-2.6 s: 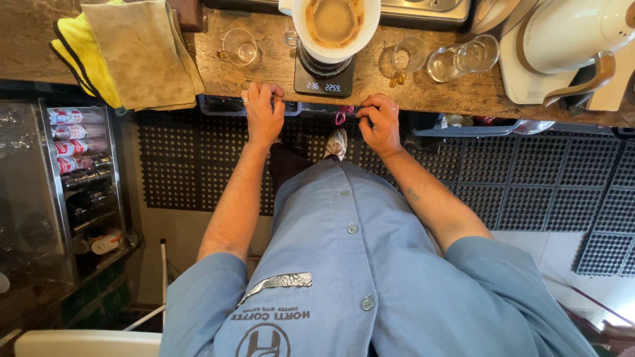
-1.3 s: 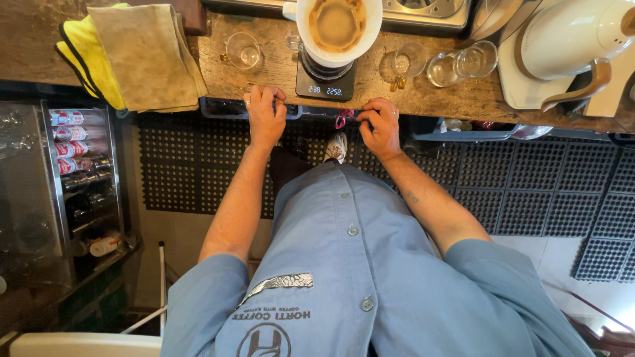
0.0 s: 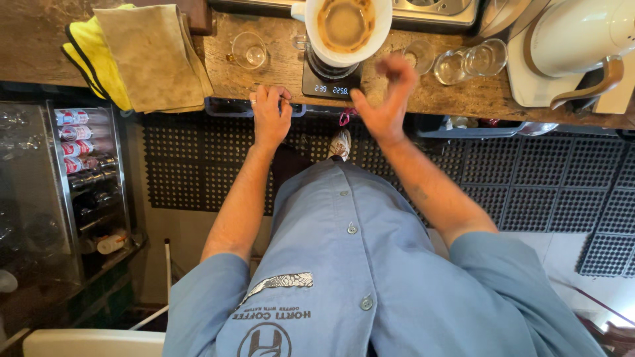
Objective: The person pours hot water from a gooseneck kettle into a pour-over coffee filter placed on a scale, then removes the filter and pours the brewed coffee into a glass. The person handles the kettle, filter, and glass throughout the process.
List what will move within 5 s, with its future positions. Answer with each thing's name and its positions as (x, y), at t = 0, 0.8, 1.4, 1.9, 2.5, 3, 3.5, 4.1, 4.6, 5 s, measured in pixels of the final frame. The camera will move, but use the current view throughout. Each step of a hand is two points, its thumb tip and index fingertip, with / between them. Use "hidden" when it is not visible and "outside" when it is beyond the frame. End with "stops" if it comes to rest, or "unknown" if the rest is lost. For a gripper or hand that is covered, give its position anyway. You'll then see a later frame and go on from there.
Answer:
white ceramic coffee dripper with filter: (346, 28) outside outside outside stops
ribbed glass coffee server: (332, 64) (332, 64) (332, 64) (332, 61) (343, 57) (316, 59) (304, 58) (295, 40) (293, 33) (300, 29)
small glass cup with amber handle: (249, 51) (249, 51) (249, 51) (249, 51) (249, 51) (249, 51) (226, 44) (227, 37) (235, 36) (243, 38)
left hand: (284, 101)/(285, 94) (280, 97)/(281, 92) (284, 91)/(283, 83) (304, 53)/(302, 49) (234, 89)/(227, 71) (199, 55)/(196, 48) (182, 54)/(184, 53) (173, 48)/(175, 48) (178, 45)/(182, 46) (187, 47)/(191, 50)
right hand: (354, 91)/(391, 60) (346, 15)/outside unknown

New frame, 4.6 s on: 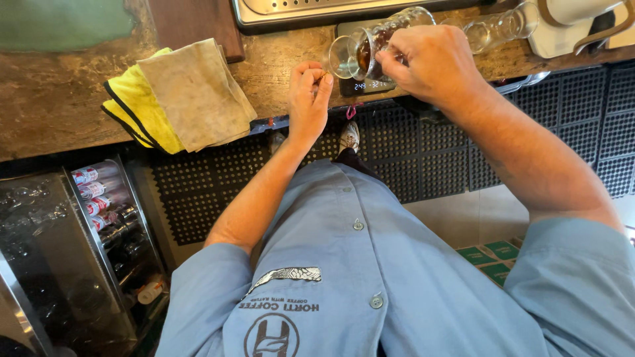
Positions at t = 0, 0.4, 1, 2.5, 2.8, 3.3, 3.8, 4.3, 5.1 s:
ribbed glass coffee server: (390, 44) (395, 39) (411, 39) (411, 42) (410, 43) (410, 44) (409, 43) (412, 32) (418, 28)
small glass cup with amber handle: (345, 58) (349, 58) (407, 105) (390, 132) (368, 124) (375, 121) (393, 133) (583, 284) outside
left hand: (329, 78)/(327, 77) (333, 77)/(331, 79) (371, 146)/(369, 145) (379, 171)/(380, 171) (358, 154)/(359, 159) (367, 154)/(367, 158) (386, 174)/(383, 174) outside outside
right hand: (379, 58)/(403, 63) (381, 58)/(402, 60) (435, 62)/(435, 69) (440, 60)/(432, 68) (439, 60)/(432, 65) (439, 61)/(431, 67) (438, 61)/(430, 66) (441, 53)/(434, 58) (447, 48)/(439, 53)

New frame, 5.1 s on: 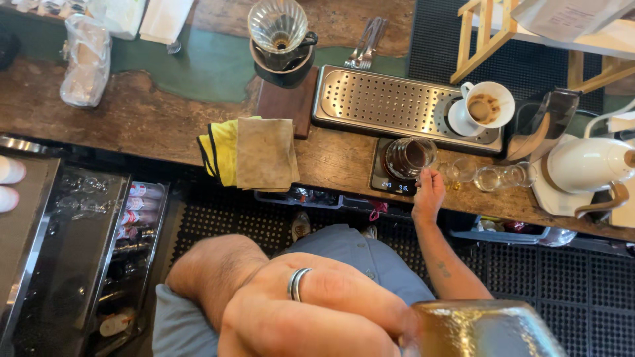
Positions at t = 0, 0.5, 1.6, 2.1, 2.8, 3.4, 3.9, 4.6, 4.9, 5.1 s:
ribbed glass coffee server: (410, 158) (405, 162) (542, 214) (575, 197) (567, 200) (557, 197) (556, 185) (566, 189) (571, 189) (576, 189)
small glass cup with amber handle: (481, 332) (374, 194) (364, 163) (387, 172) stops
left hand: (359, 354)/(358, 348) (330, 217)/(330, 218) (334, 172)/(334, 169) (341, 187)/(338, 181) (344, 192)/(342, 190) stops
right hand: (426, 171)/(421, 174) (421, 178)/(418, 179) (556, 223)/(560, 235) (589, 206)/(597, 206) (577, 205)/(582, 204) (558, 197)/(565, 203) (553, 194)/(569, 198) (561, 205)/(577, 211) (567, 207)/(579, 212) (564, 209)/(577, 213)

